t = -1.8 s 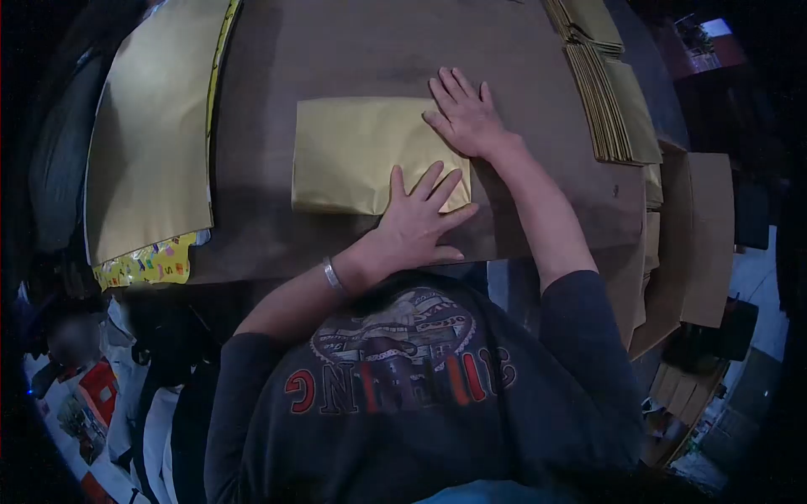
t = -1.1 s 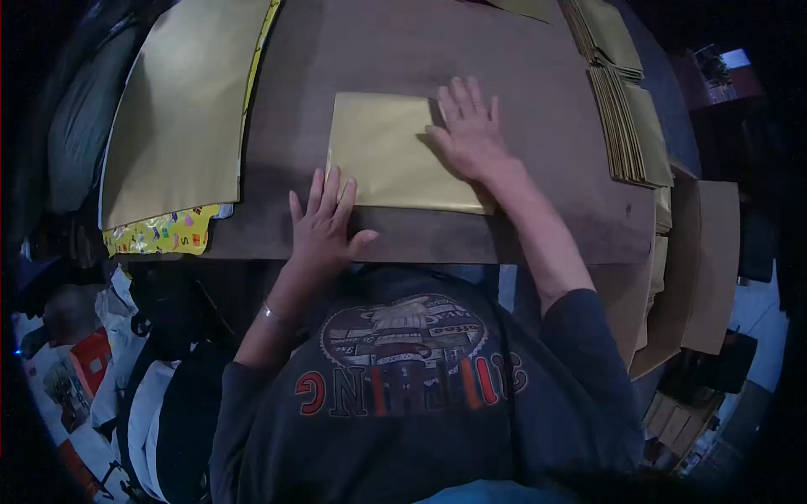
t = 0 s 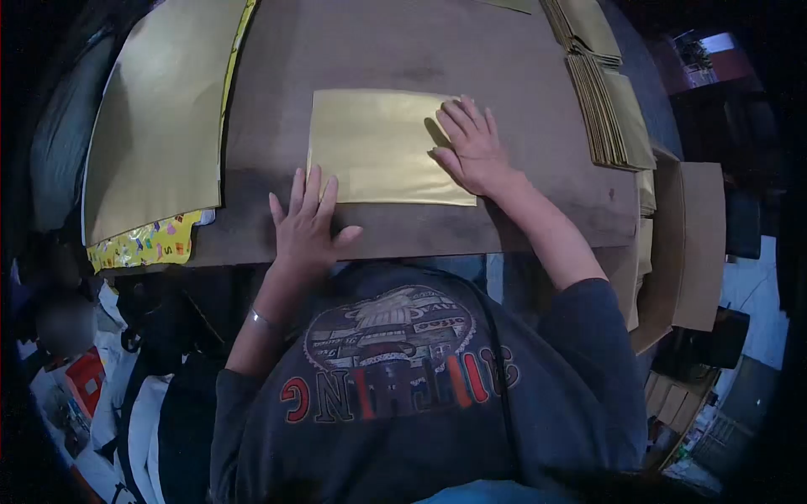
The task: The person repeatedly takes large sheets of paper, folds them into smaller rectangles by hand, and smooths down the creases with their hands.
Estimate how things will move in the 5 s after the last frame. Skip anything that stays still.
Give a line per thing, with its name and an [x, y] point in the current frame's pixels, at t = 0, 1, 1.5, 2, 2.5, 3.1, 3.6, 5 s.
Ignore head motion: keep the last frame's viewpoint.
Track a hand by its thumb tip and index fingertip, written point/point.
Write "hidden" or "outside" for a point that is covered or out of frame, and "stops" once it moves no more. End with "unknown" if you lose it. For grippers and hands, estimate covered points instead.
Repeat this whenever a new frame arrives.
small folded gold paper: [391, 146] [384, 145] [387, 144] [413, 107] [685, 79] [631, 118] stops
large gold paper sheet: [161, 116] [161, 116] [161, 116] [161, 116] [161, 116] [161, 116] [161, 116] [128, 161]
right hand: [437, 152]/[440, 112] [429, 158]/[424, 130] [424, 205]/[423, 158] [481, 131]/[479, 120] [684, 113]/[688, 106] [614, 124]/[619, 122] [376, 168]/[378, 127] [226, 157]/[189, 141]

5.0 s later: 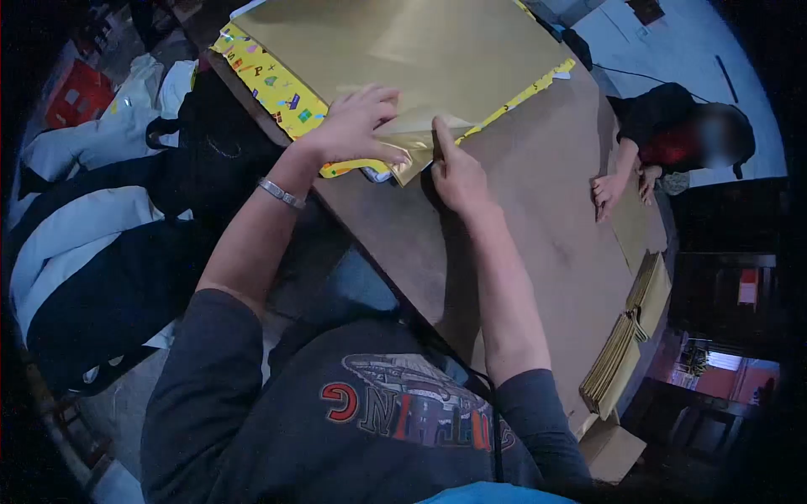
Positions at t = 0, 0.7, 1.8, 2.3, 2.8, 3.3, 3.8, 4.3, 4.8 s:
large gold paper sheet: [401, 57] [401, 64] [405, 52] [414, 69] [403, 169] [409, 160] [417, 152] [520, 191] [510, 265]
left hand: [398, 156]/[387, 122] [398, 159]/[388, 120] [400, 102]/[396, 103] [455, 213]/[463, 209] [457, 370]/[477, 337] [275, 93]/[269, 102] [282, 81]/[284, 93] unknown
right hand: [441, 164]/[439, 118] [431, 174]/[438, 120] [453, 175]/[464, 145] [554, 189]/[526, 191] [536, 193]/[530, 198] [538, 196]/[533, 201] [579, 225]/[564, 240] [699, 432]/[704, 393] [702, 346]/[690, 352]

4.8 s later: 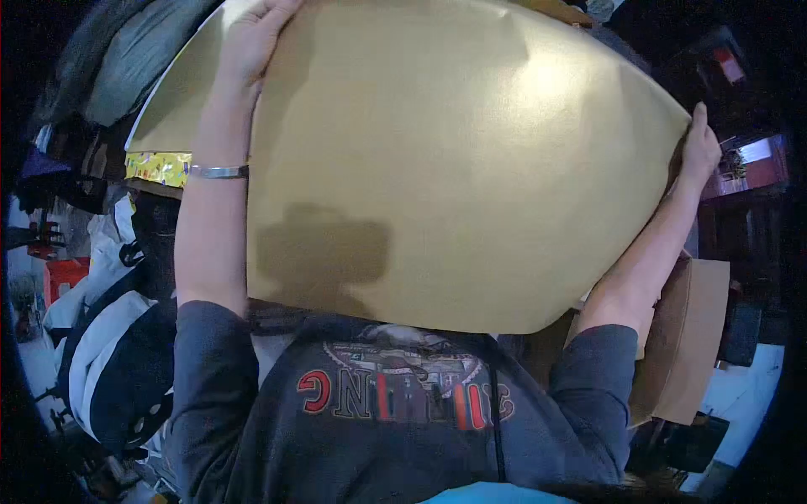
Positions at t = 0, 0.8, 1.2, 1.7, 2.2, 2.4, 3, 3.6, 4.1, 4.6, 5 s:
large gold paper sheet: [448, 164] [449, 147] [460, 149] [461, 157] [477, 169] [490, 175] [496, 180] [495, 181] [496, 183] [473, 177] [457, 176]
left hand: [292, 1]/[302, 6] [382, 44]/[376, 50] [382, 59]/[372, 72] [370, 141]/[362, 131] [363, 161]/[360, 142] [367, 161]/[366, 146] [360, 165]/[363, 151] [362, 170]/[368, 154] [364, 171]/[371, 155] [351, 172]/[341, 146] [349, 176]/[344, 152]
right hand: [696, 102]/[694, 122] [541, 114]/[549, 97] [518, 134]/[528, 118] [506, 151]/[514, 127] [472, 238]/[480, 215] [476, 238]/[483, 217] [475, 240]/[484, 222] [475, 241]/[482, 223] [475, 244]/[482, 228] [471, 242]/[477, 223] [470, 241]/[473, 224]

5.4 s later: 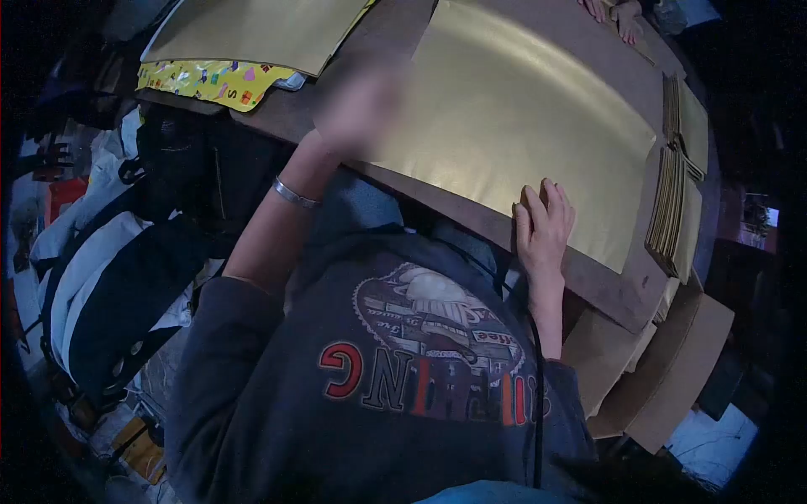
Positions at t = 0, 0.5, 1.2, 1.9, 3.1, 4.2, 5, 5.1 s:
large gold paper sheet: [517, 132] [535, 138] [564, 156] [528, 134] [548, 122] [544, 118] [538, 117] [531, 124]
left hand: [398, 111]/[397, 85] [410, 178]/[427, 146] [445, 192]/[470, 167] [471, 231]/[486, 197] [451, 193]/[466, 162] [454, 191]/[468, 160] [456, 192]/[464, 160] [447, 177]/[453, 142]
right hand: [520, 207]/[528, 190] [518, 208]/[529, 191] [551, 219]/[559, 209] [595, 231]/[602, 223] [598, 92]/[609, 87] [463, 18]/[486, 6] [598, 96]/[618, 97] [564, 86]/[584, 80]

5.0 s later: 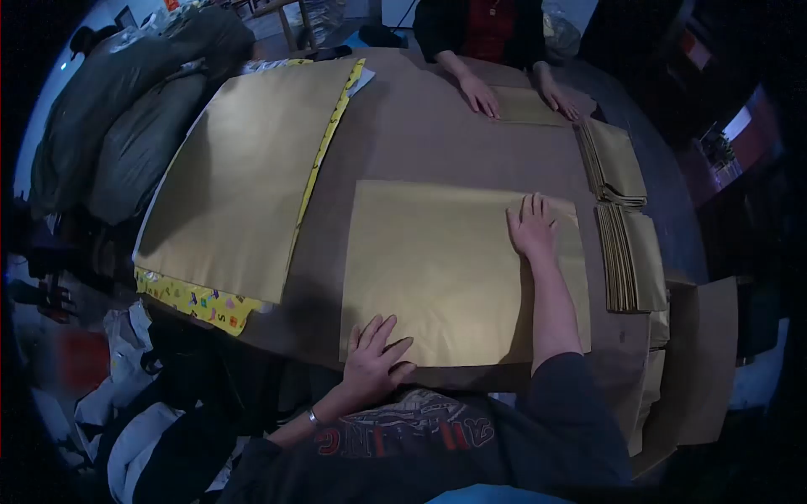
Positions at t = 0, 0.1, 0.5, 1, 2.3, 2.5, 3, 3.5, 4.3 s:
large gold paper sheet: [460, 271] [462, 271] [450, 286] [437, 282] [372, 275] [386, 289] [426, 310] [439, 300] [445, 278]
left hand: [408, 366]/[406, 341] [396, 361]/[391, 335] [304, 328]/[304, 314] [362, 347]/[360, 329] [345, 316]/[362, 305] [358, 341]/[376, 325] [332, 289]/[330, 265] [336, 342]/[335, 336] [344, 323]/[328, 288]
right hand: [512, 211]/[532, 196] [477, 225]/[495, 204] [345, 369]/[341, 324] [403, 192]/[401, 176] [445, 355]/[436, 317] [470, 322]/[463, 303] [502, 346]/[497, 328] [519, 338]/[514, 327] [527, 292]/[529, 300]

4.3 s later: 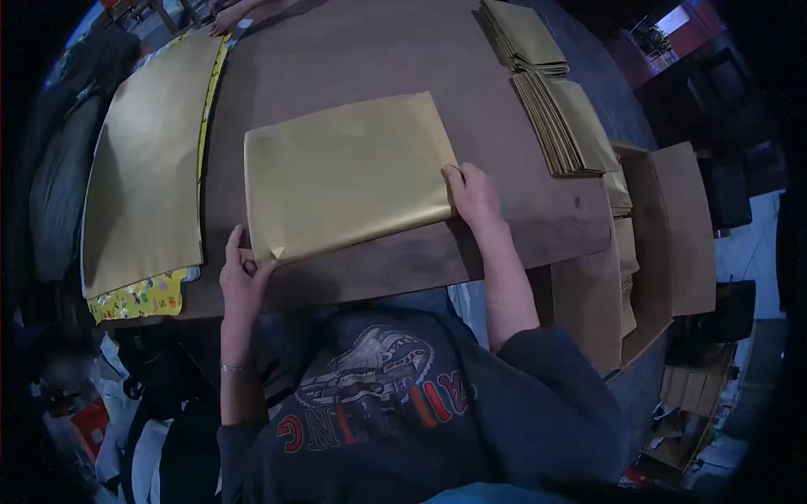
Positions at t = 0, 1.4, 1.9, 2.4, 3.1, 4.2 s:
left hand: [265, 257]/[237, 227] [254, 187]/[241, 173] [252, 179]/[241, 165] [248, 177]/[246, 169] [245, 168]/[244, 155] [319, 224]/[308, 195]

